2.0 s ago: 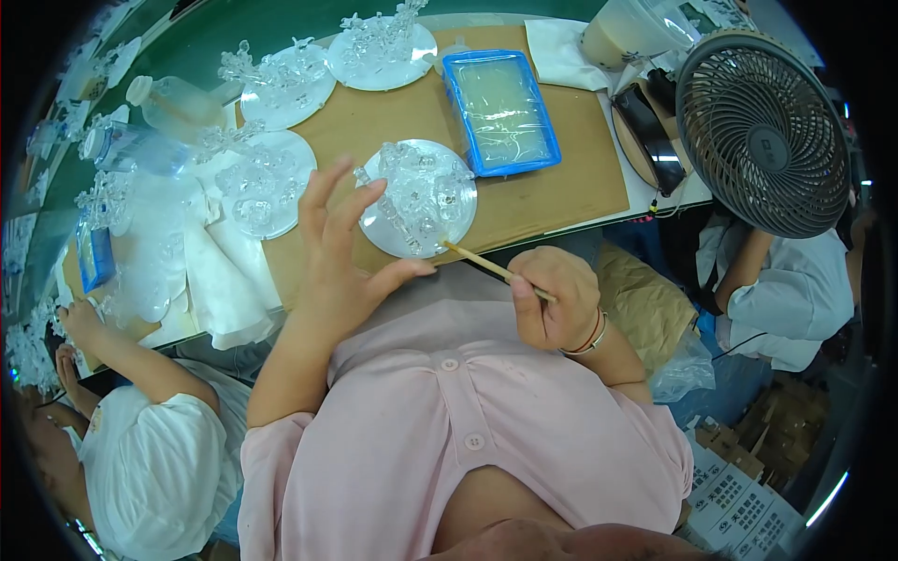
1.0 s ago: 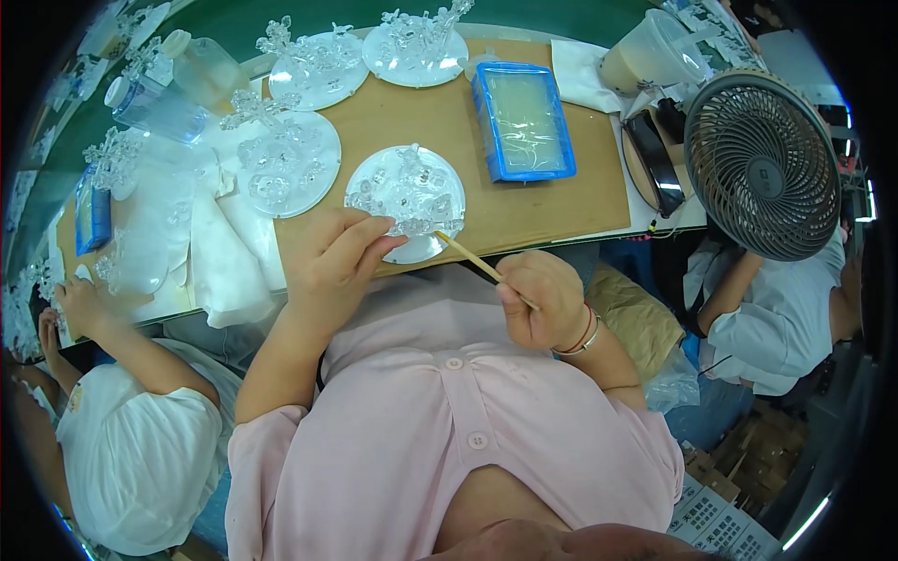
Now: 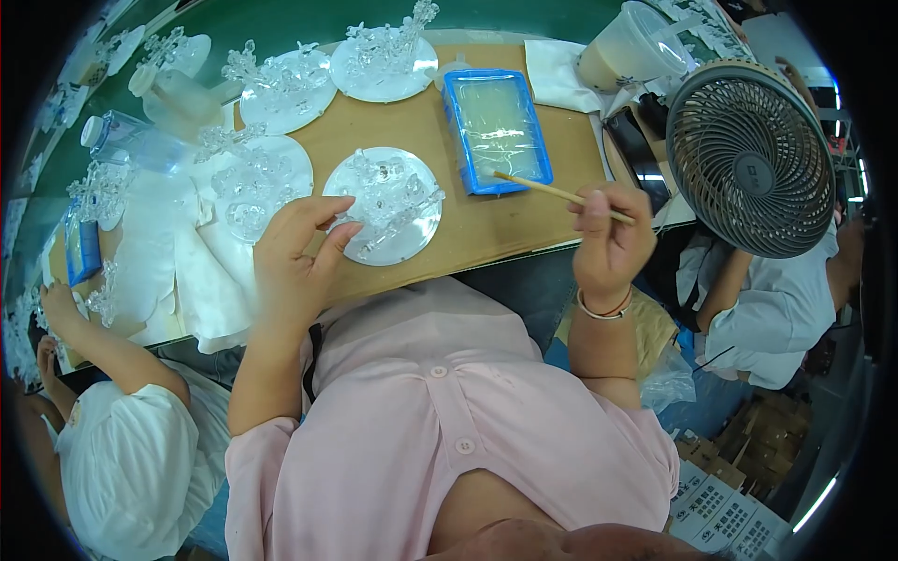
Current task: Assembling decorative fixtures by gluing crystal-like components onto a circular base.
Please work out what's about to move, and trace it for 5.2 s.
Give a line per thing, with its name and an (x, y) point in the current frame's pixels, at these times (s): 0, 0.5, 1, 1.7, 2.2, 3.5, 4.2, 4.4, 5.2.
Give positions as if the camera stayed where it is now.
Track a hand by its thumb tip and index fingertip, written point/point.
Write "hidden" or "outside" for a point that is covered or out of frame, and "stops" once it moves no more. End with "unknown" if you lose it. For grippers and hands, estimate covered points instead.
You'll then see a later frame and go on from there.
wooden glue brush: (558, 194) (501, 228) (504, 236) (480, 276) (504, 258) (503, 268) (591, 283) (591, 284) (470, 281)
crystal ornament on round base: (383, 205) (390, 206) (391, 210) (403, 211) (404, 213) (405, 215) (401, 226) stops
crystal ornament on round base: (178, 58) (178, 58) (178, 58) (178, 58) (178, 58) (178, 58) outside (456, 4) (517, 45)
left hand: (354, 227)/(346, 204) (367, 235)/(361, 218) (370, 237)/(365, 222) (399, 248)/(391, 236) (405, 251)/(394, 239) (397, 249)/(393, 237) outside outside (529, 155)/(535, 126)
right hand: (587, 197)/(589, 194) (529, 225)/(534, 221) (526, 225)/(529, 225) (492, 285)/(492, 283) (522, 259)/(524, 257) (521, 275)/(523, 274) (637, 317)/(638, 299) (633, 317)/(637, 300) (489, 312)/(497, 313)

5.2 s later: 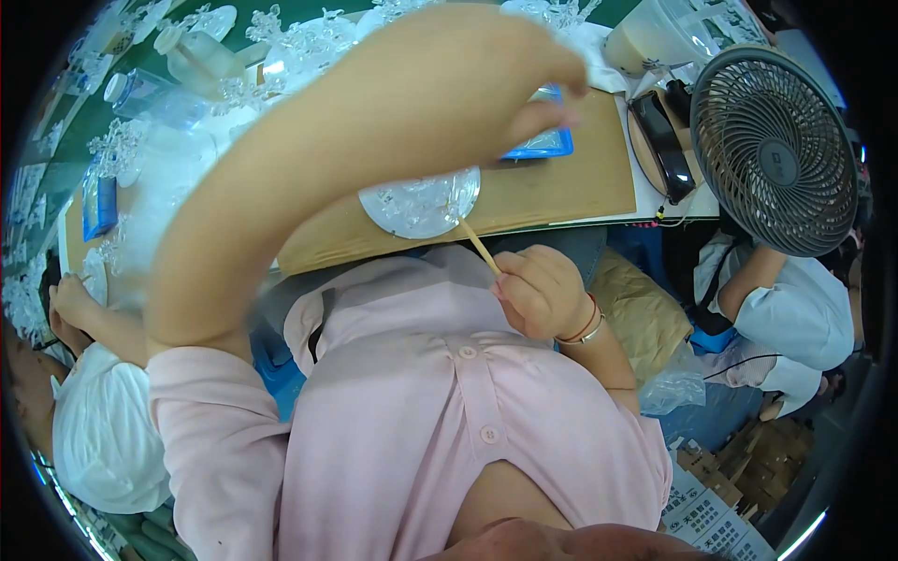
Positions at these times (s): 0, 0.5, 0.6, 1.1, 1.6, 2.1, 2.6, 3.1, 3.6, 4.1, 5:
wooden glue brush: (480, 247) (467, 269) (457, 273) (469, 262) (470, 263) (577, 175) (570, 162) (593, 228) (471, 213) (461, 193) (471, 226)
crystal ornament on round base: (420, 201) (422, 197) (418, 196) (411, 208) (415, 209) (410, 198) (420, 188) (418, 183) (421, 179) (418, 178) (410, 184)
left hand: (542, 113)/(549, 87) (449, 167)/(489, 157) (454, 161)/(487, 155) (452, 162)/(460, 152) (435, 159)/(436, 145) (389, 157)/(386, 139) (389, 156)/(382, 143) (378, 163)/(373, 144) (377, 163)/(375, 143) (383, 163)/(380, 150) (391, 161)/(386, 150)
right hand: (498, 281)/(506, 280) (497, 304)/(499, 307) (488, 308)/(490, 312) (499, 297)/(501, 299) (495, 311)/(496, 310) (609, 189)/(611, 188) (599, 174)/(605, 171) (651, 257)/(657, 253) (498, 251)/(505, 246) (484, 210)/(489, 204) (489, 238)/(493, 234)

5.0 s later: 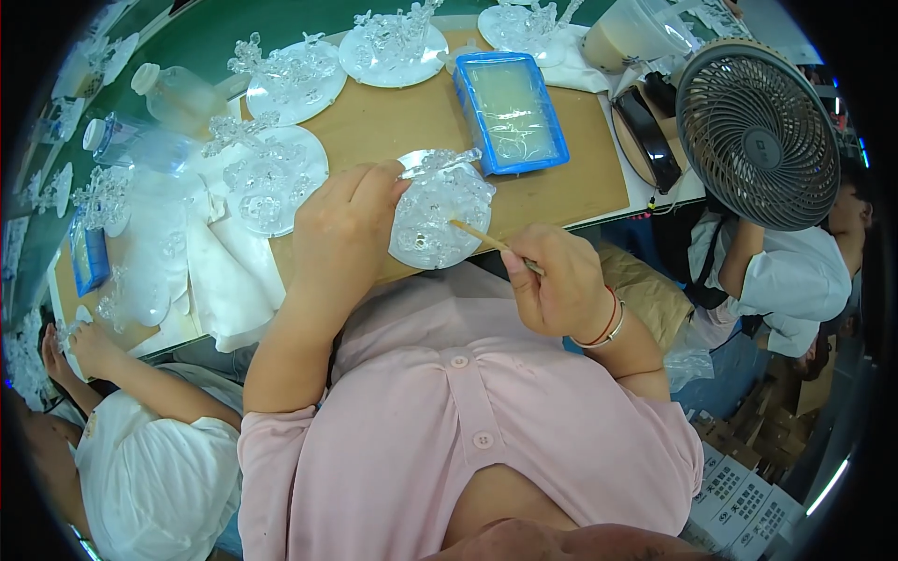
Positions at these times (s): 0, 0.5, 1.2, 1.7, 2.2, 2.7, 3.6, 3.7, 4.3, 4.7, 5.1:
wooden glue brush: (491, 243) (597, 240) (626, 215) (618, 208) (641, 202) (575, 168) (585, 149) (595, 153) (540, 242) (482, 213) (474, 216)
crystal ornament on round base: (438, 210) (481, 189) outside outside stops
crystal ornament on round base: (394, 49) (394, 49) (394, 49) (401, 48) outside (418, 187) (426, 186) stops
left hand: (403, 184)/(398, 173) (390, 181)/(391, 168) outside (388, 13)/(405, 10) unknown
right hand: (509, 252)/(514, 248) (663, 243)/(658, 243) (658, 284)/(665, 261) (651, 273)/(659, 248) (678, 258)/(681, 241) (607, 170)/(606, 167) (618, 143)/(620, 144) (629, 147)/(630, 147) (570, 245)/(573, 242) (496, 248)/(507, 243) (502, 239)/(511, 228)

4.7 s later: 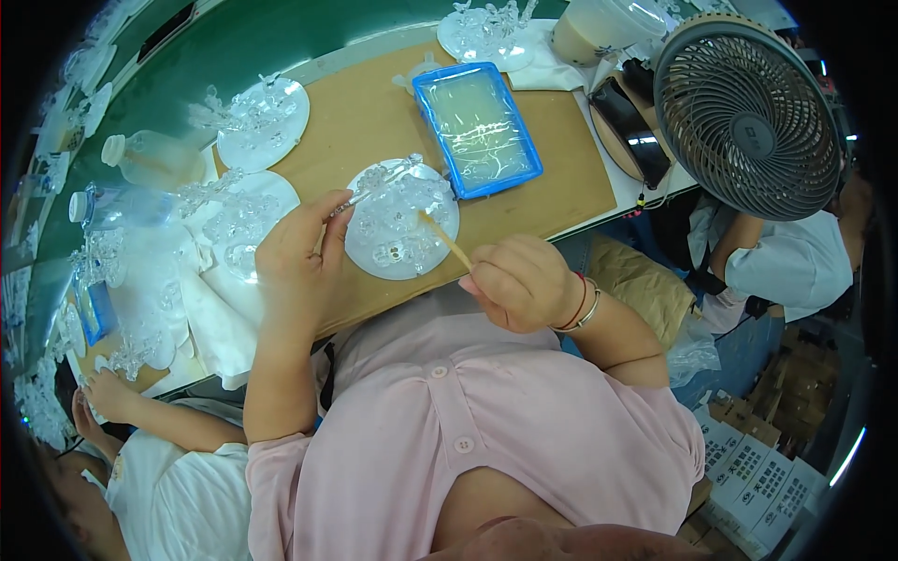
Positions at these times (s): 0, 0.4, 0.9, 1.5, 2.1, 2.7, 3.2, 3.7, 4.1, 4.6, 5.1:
wooden glue brush: (450, 245) (442, 250) (403, 253) (400, 199) (469, 202) (490, 215) (485, 246) (482, 269) (482, 256) (474, 276) (494, 234)
crystal ornament on round base: (400, 219) (412, 217) (415, 216) (414, 215) (403, 220) (383, 235) (376, 231) (373, 226) (371, 220) (382, 213) (378, 216)
left hand: (345, 211)/(345, 196) (350, 212)/(348, 198) (354, 213)/(353, 196) (352, 211)/(354, 194) (343, 211)/(347, 196) (333, 226)/(326, 214) (328, 220)/(318, 210) (326, 224)/(314, 215) (323, 230)/(309, 220) (350, 257)/(349, 169) (361, 282)/(330, 198)
right hand: (469, 278)/(478, 274) (473, 270)/(480, 260) (435, 282)/(433, 277) (421, 211)/(419, 202) (491, 206)/(489, 193) (507, 230)/(509, 220) (529, 270)/(529, 268) (517, 291)/(519, 292) (512, 274)/(516, 270) (505, 295)/(506, 291) (521, 245)/(522, 238)

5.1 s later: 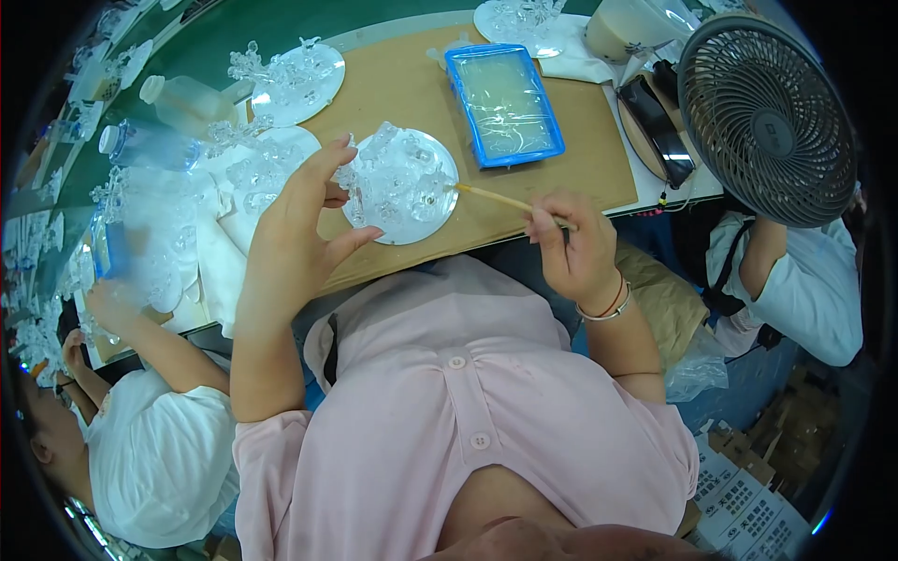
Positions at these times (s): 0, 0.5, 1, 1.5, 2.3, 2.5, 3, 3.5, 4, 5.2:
wooden glue brush: (511, 203) (454, 238) (596, 189) (567, 170) (581, 173) (594, 178) (503, 224) (506, 219) (500, 223) (466, 274)
crystal ornament on round base: (400, 185) (396, 180) (397, 171) (321, 135) (394, 169) (398, 173) (404, 175) (398, 179) (397, 189) (399, 204)
left hand: (374, 236)/(353, 147) (393, 238)/(357, 150) (398, 220)/(360, 151) (300, 234)/(167, 199) (403, 235)/(352, 165) (406, 239)/(363, 165) (402, 236)/(353, 156) (354, 202)/(347, 162) (361, 208)/(352, 187) (395, 248)/(384, 207)
right hand: (538, 218)/(538, 210) (491, 270)/(489, 266) (640, 212)/(636, 203) (608, 182)/(606, 175) (619, 194)/(621, 184) (633, 198)/(633, 188) (534, 238)/(534, 230) (533, 229)/(531, 225) (525, 225)/(524, 222) (503, 276)/(499, 273)

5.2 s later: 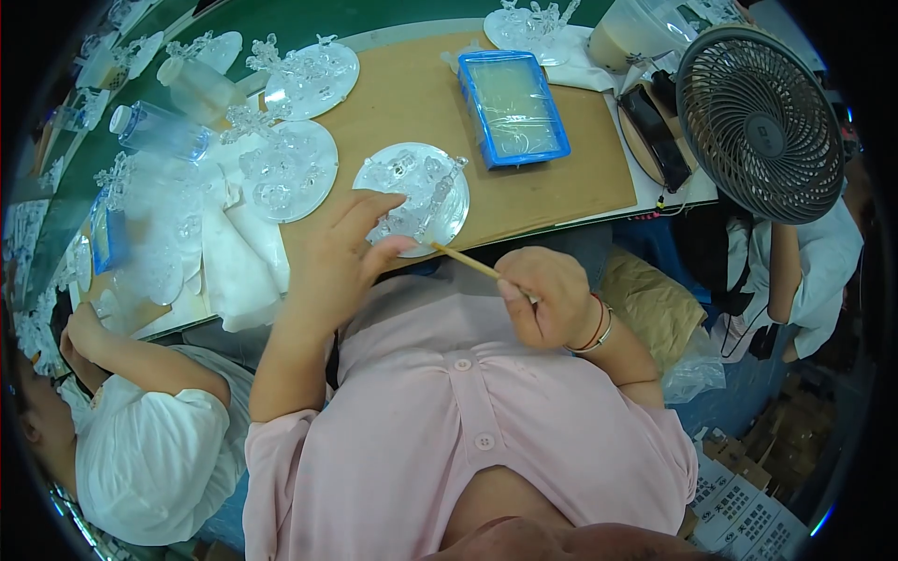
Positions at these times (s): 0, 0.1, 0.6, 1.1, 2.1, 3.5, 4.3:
wooden glue brush: (477, 266) (486, 251) (473, 269) (522, 213) (562, 247) (633, 186) (562, 147)
crystal ornament on round base: (413, 198) (411, 199) (414, 201) (414, 200) (406, 199) hidden outside
crystal ornament on round base: (309, 80) (309, 80) (309, 80) (309, 80) (309, 80) (330, 4) (408, 184)
left hand: (406, 241)/(398, 199) (387, 235)/(388, 204) (393, 233)/(398, 217) (390, 234)/(398, 220) (373, 218)/(383, 204) outside (365, 168)/(358, 146)
right hand: (512, 269)/(510, 265) (509, 274)/(507, 269) (502, 294)/(503, 288) (547, 219)/(545, 218) (594, 264)/(595, 256) (681, 217)/(680, 208) (584, 145)/(590, 141)

